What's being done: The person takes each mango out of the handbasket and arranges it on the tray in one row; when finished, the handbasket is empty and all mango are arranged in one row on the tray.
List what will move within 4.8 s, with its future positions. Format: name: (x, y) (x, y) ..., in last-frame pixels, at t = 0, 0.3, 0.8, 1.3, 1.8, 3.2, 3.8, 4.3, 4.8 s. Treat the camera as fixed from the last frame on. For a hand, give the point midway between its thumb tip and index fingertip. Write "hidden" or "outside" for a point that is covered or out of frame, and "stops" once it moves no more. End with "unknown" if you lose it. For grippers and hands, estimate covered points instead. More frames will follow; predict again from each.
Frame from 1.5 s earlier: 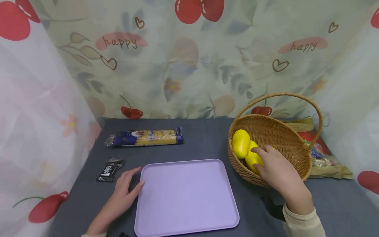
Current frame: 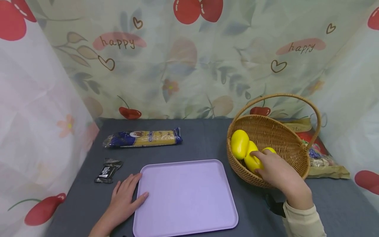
yellow mango: (255, 163) (256, 163) (256, 151) (209, 166) (168, 183) (158, 180) (153, 181) (153, 183) (157, 182)
right hand: (250, 162) (250, 160) (250, 149) (207, 161) (168, 168) (162, 172) (157, 172) (157, 173) (162, 173)

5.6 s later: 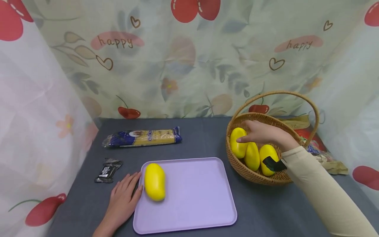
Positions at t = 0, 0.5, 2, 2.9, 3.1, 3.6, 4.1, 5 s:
yellow mango: (239, 142) (237, 143) (241, 142) (226, 152) (214, 159) (189, 174) (181, 181) (179, 180)
right hand: (236, 132) (233, 136) (237, 135) (225, 143) (213, 150) (189, 165) (182, 171) (181, 175)

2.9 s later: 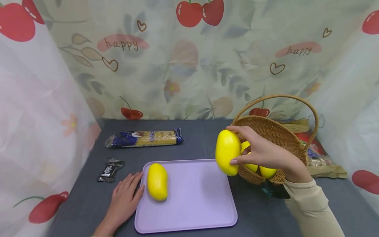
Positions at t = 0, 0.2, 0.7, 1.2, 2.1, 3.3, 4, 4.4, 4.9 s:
yellow mango: (228, 153) (216, 159) (191, 174) (182, 182) (180, 180) stops
right hand: (227, 144) (215, 150) (191, 165) (183, 171) (182, 175) (197, 174) (244, 140) (245, 144) (241, 145)

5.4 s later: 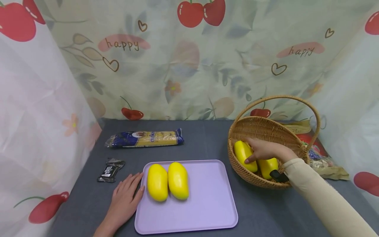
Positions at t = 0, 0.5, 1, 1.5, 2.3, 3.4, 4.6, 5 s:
yellow mango: (245, 156) (245, 156) (248, 153) (258, 147) (240, 157) (200, 177) stops
right hand: (240, 149) (240, 150) (243, 147) (253, 143) (237, 152) (199, 170) stops

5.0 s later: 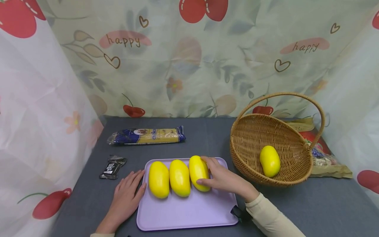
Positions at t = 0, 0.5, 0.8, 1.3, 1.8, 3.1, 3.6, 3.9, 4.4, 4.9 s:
yellow mango: (270, 161) (270, 161) (270, 161) (270, 161) (270, 161) (268, 160) (268, 159) (268, 154) (267, 151) (261, 155)
right hand: (199, 167) (203, 166) (210, 165) (243, 147) (265, 138) (261, 152) (260, 151) (259, 145) (259, 141) (253, 144)

